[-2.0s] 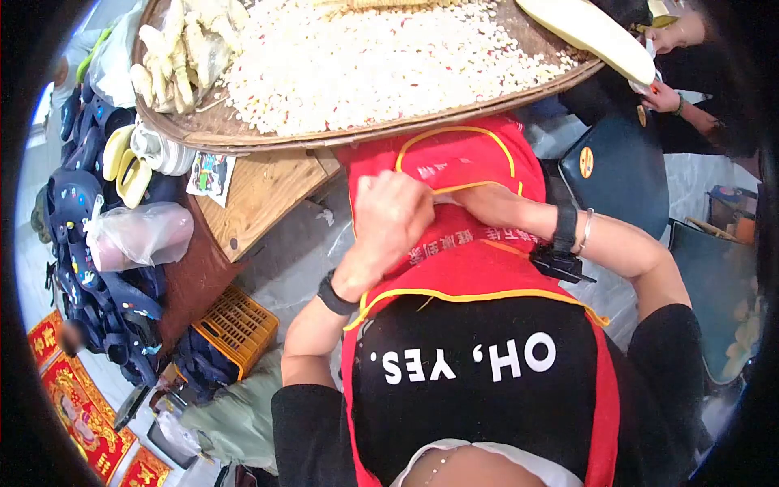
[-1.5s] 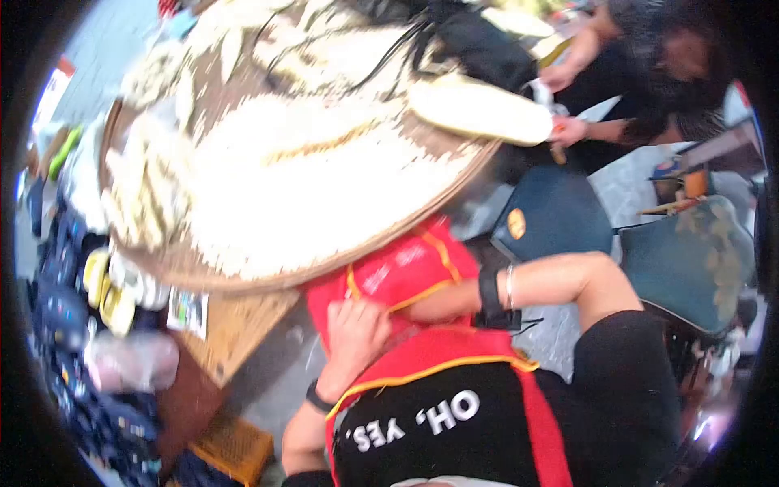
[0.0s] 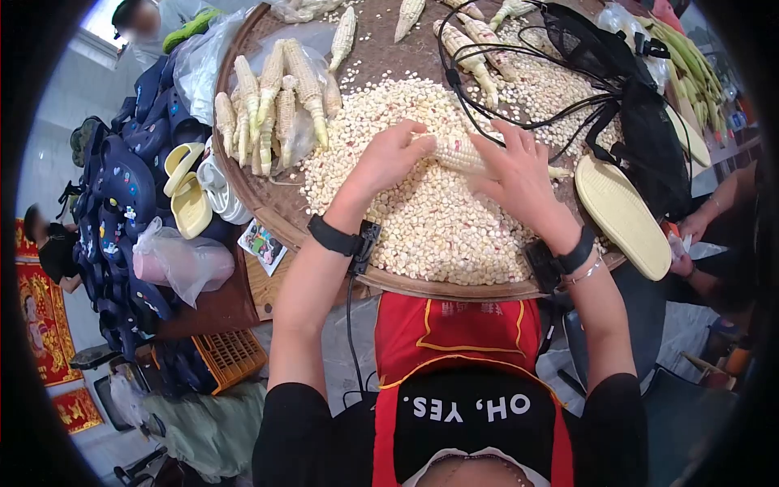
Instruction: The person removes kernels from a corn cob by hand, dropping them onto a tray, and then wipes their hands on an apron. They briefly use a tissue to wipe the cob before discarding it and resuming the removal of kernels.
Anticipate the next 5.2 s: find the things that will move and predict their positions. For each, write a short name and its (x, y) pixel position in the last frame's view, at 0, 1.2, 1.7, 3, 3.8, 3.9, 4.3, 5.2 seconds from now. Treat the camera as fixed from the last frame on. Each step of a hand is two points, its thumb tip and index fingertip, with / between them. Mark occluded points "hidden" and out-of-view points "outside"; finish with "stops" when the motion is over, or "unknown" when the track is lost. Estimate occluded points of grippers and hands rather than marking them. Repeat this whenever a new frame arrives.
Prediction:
white corn cob: (465, 153) (492, 111) (479, 125) (483, 127) (485, 132) (485, 132) (487, 135) (490, 145)
left hand: (431, 139)/(423, 129) (458, 117)/(447, 89) (443, 119)/(448, 106) (447, 124)/(445, 116) (448, 129)/(446, 123) (449, 131)/(445, 125) (452, 139)/(448, 130) (456, 146)/(454, 140)
right hand: (478, 178)/(482, 132) (512, 127)/(515, 85) (490, 150)/(493, 97) (486, 151)/(494, 104) (497, 158)/(492, 106) (496, 157)/(490, 107) (505, 159)/(495, 111) (502, 167)/(500, 119)

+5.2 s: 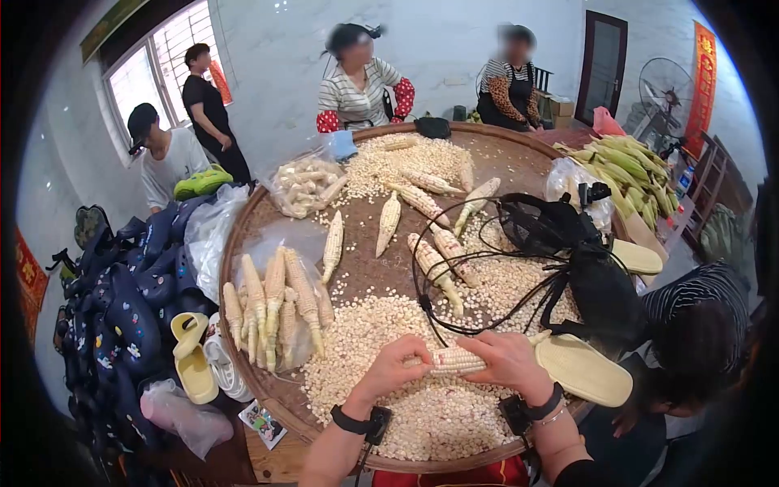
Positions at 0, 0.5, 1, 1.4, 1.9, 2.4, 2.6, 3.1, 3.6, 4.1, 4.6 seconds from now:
left hand: (429, 368)/(427, 363) (423, 358)/(422, 352) (423, 362)/(421, 356) (427, 359)/(423, 348) (428, 354)/(424, 345) (418, 348)/(416, 341) (424, 350)/(422, 344) (432, 357)/(427, 336) (425, 346)/(421, 333) (421, 345)/(417, 339) (417, 345)/(415, 341)
right hand: (466, 375)/(461, 342) (457, 372)/(463, 339) (462, 375)/(462, 340) (457, 373)/(463, 335) (449, 374)/(457, 338) (447, 375)/(456, 340) (450, 372)/(459, 338) (451, 370)/(462, 338) (451, 370)/(461, 336) (452, 375)/(457, 336) (450, 377)/(454, 337)

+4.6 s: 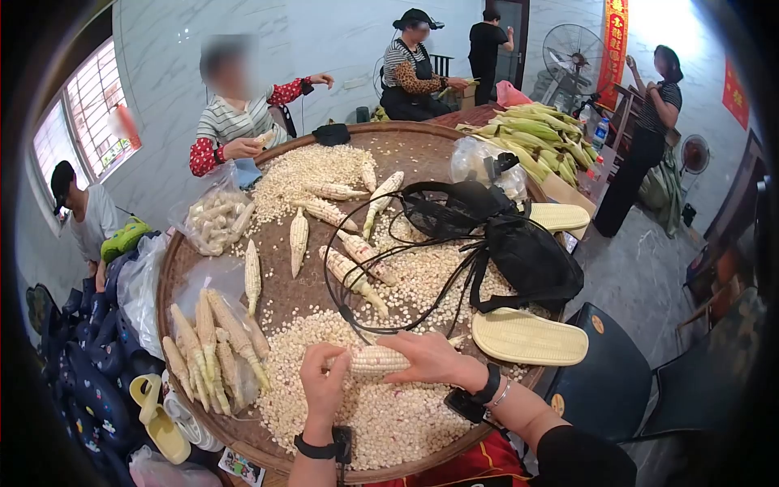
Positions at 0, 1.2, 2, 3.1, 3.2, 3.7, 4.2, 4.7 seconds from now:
left hand: (345, 357)/(342, 353) (338, 356)/(326, 340) (353, 358)/(345, 348) stops
right hand: (388, 380)/(380, 340) (384, 367)/(383, 330) (385, 368)/(382, 334) (389, 364)/(381, 329) (390, 363)/(381, 329) (389, 369)/(380, 335) stops

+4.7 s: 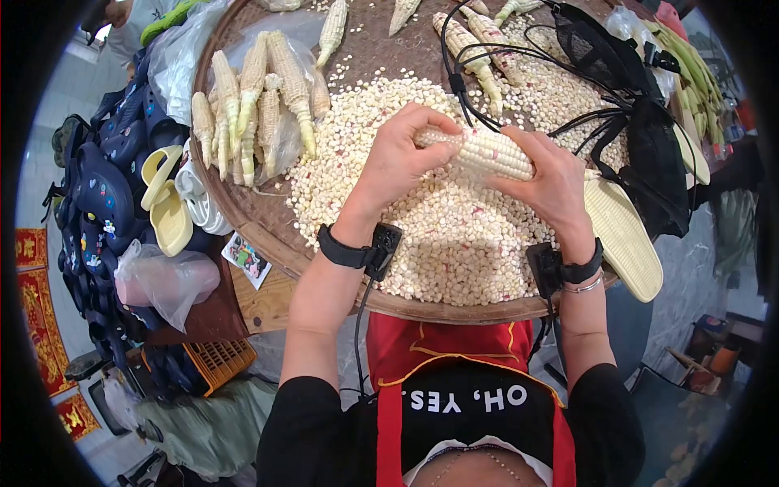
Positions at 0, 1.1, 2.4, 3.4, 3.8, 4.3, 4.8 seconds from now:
white corn cob: (487, 152) (489, 150) (488, 154) (495, 159) (493, 159) (499, 162) (502, 164)
left hand: (448, 147)/(451, 132) (453, 150)/(452, 133) (451, 156)/(454, 135) (461, 165)/(464, 141) (456, 160)/(462, 139) (458, 164)/(467, 146) (457, 165)/(463, 147)
right hand: (491, 181)/(507, 133) (498, 178)/(503, 131) (492, 180)/(504, 136) (502, 183)/(512, 140) (498, 187)/(506, 138) (506, 189)/(509, 141) (506, 193)/(514, 145)

